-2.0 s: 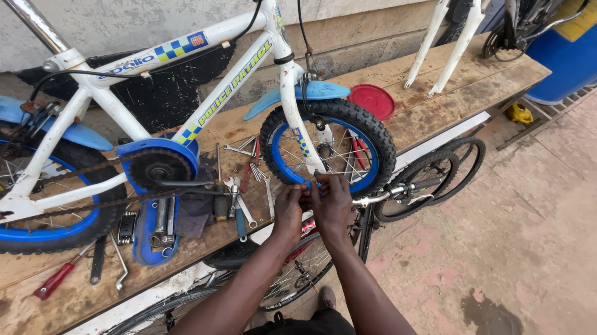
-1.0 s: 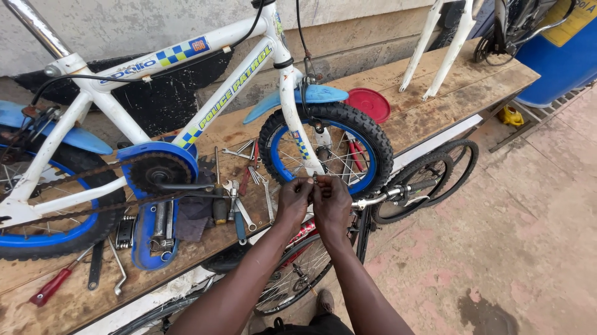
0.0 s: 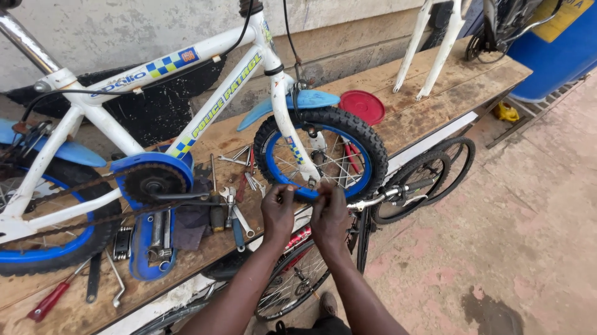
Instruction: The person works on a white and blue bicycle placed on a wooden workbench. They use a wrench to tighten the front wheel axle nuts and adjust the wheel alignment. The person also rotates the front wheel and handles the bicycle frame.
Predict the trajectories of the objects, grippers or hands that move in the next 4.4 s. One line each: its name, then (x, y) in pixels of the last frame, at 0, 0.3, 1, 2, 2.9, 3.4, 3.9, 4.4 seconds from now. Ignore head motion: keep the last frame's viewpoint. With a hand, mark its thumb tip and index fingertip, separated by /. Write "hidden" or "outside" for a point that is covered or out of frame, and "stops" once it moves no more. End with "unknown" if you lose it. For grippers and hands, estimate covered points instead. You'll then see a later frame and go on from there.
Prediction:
small metal axle nut: (317, 188) (318, 193) (312, 183) (314, 186) (313, 185) (309, 179) stops
left hand: (291, 187)/(297, 188) (268, 201)/(269, 198) (252, 188)/(249, 184) (259, 228)/(255, 223) (254, 229)/(256, 217) (307, 181)/(304, 174) (310, 176)/(310, 177) (310, 176)/(307, 181)
right hand: (324, 196)/(318, 191) (319, 204)/(314, 195) (311, 185)/(316, 190) (312, 192)/(312, 192) (316, 187)/(299, 190) (315, 183)/(313, 175) (316, 182)/(317, 182) (312, 186)/(316, 183)

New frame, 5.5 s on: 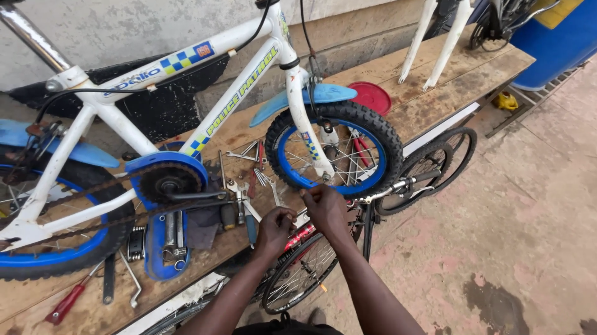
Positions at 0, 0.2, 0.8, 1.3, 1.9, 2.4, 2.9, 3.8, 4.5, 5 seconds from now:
long silver offset ring wrench: (131, 275) (131, 275) (131, 275) (131, 275) (130, 273) (169, 300) (50, 307) (323, 217) (389, 194) (323, 200)
left hand: (288, 215)/(296, 215) (284, 233)/(291, 233) (283, 232)/(285, 231) (268, 253)/(272, 255) (144, 286)/(129, 290) (164, 274)/(156, 272) (122, 284)/(87, 291) (290, 223)/(292, 222) (326, 153)/(326, 160) (329, 157)/(324, 164)
right hand: (303, 194)/(307, 198) (304, 191)/(311, 192) (321, 183)/(332, 182) (323, 178)/(330, 183) (321, 186)/(308, 191) (232, 255)/(225, 240) (188, 297)/(182, 289) (331, 187)/(313, 194) (334, 184)/(345, 192) (329, 180)/(315, 180)

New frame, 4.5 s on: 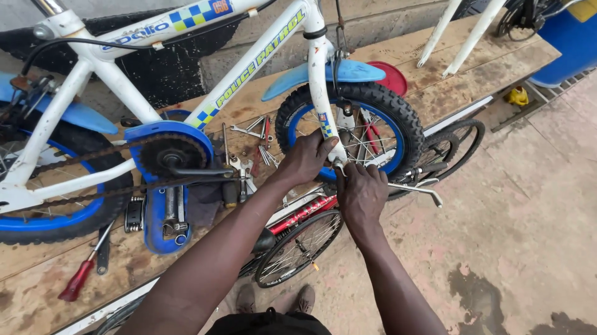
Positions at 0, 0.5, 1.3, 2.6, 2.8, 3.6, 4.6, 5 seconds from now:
long silver offset ring wrench: (392, 185) (322, 185) (320, 188) (299, 194) (294, 188) (289, 203) (145, 226) (145, 226)
left hand: (331, 136)/(329, 144) (334, 140)/(327, 147) (331, 140)/(327, 139) (271, 186)/(282, 196) (269, 187)/(272, 191) (271, 193)/(277, 192) (193, 208)/(182, 197) (232, 174)/(248, 148)
right hand: (335, 169)/(346, 178) (331, 165)/(316, 163) (335, 169)/(318, 180) (334, 170)/(318, 176) (336, 169)/(322, 176) (335, 191)/(312, 194) (235, 194)/(242, 193) (253, 176)/(257, 178)

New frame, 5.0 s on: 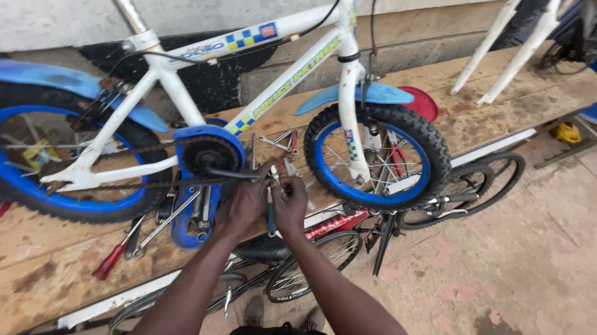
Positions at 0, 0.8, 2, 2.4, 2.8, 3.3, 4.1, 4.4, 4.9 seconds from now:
white and blue child's bicycle: (242, 124) (242, 124) (242, 124) (238, 123) (234, 141) (206, 140) (184, 139) (188, 133) (189, 124)
T-shaped socket wrench: (277, 184) (358, 194) (353, 196) (355, 194) (394, 188) (385, 190) (357, 164) (358, 161) (355, 156)
left hand: (259, 176)/(276, 154) (354, 153)/(350, 163) (314, 99)/(303, 78) (294, 33)/(268, 29) (292, 52)/(268, 39) (259, 50)/(241, 36) (225, 40)/(183, 25) (221, 35)/(193, 25) (359, 61)/(284, 51)
right hand: (278, 182)/(281, 184) (356, 194)/(363, 192) (349, 185)/(352, 193) (348, 185)/(355, 190) (388, 180)/(379, 180) (373, 182)/(364, 188) (345, 148)/(345, 158) (345, 146)/(344, 156) (346, 141)/(340, 152)

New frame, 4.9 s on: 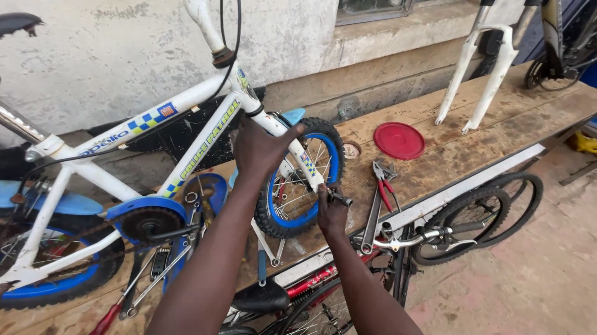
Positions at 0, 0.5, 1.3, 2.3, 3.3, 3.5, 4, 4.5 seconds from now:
T-shaped socket wrench: (336, 198) (336, 197) (325, 204) (324, 186) (329, 177) (330, 184) (385, 178) (367, 175)
left hand: (306, 119)/(249, 116) (296, 123)/(244, 115) (294, 128)/(254, 117) (296, 121)/(250, 115) (295, 122)/(249, 116) (297, 121)/(249, 116) (298, 122)/(249, 115) (296, 127)/(253, 117)
right hand: (325, 184)/(323, 195) (330, 196)/(336, 173) (289, 238)/(297, 222) (303, 173)/(310, 187) (317, 136)/(310, 158) (316, 152)/(316, 160) (417, 153)/(405, 159) (397, 155)/(404, 152)

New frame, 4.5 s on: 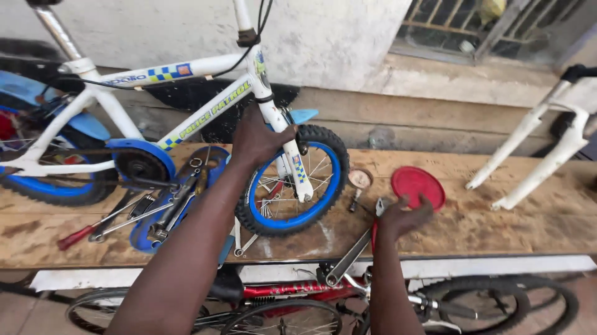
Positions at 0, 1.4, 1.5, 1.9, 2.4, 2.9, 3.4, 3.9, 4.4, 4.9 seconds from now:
white and blue child's bicycle: (171, 141) (174, 158) (172, 161) (172, 177) (132, 195) (152, 175) (223, 194) (223, 187) (217, 173) (233, 178)
left hand: (299, 126)/(267, 104) (250, 172)/(267, 174) (248, 179)/(259, 176) (229, 217)/(244, 221) (200, 244)/(205, 242) (231, 205)/(220, 189) (270, 175)/(256, 187) (270, 180)/(263, 188) (254, 183)/(247, 185) (259, 194)/(255, 191)
right hand: (405, 199)/(413, 199) (321, 224)/(335, 218) (320, 234)/(332, 222) (312, 284)/(329, 256) (288, 298)/(302, 265) (300, 258)/(315, 235) (328, 269)/(328, 238) (366, 234)/(353, 233) (263, 185)/(261, 184) (245, 193)/(244, 192)

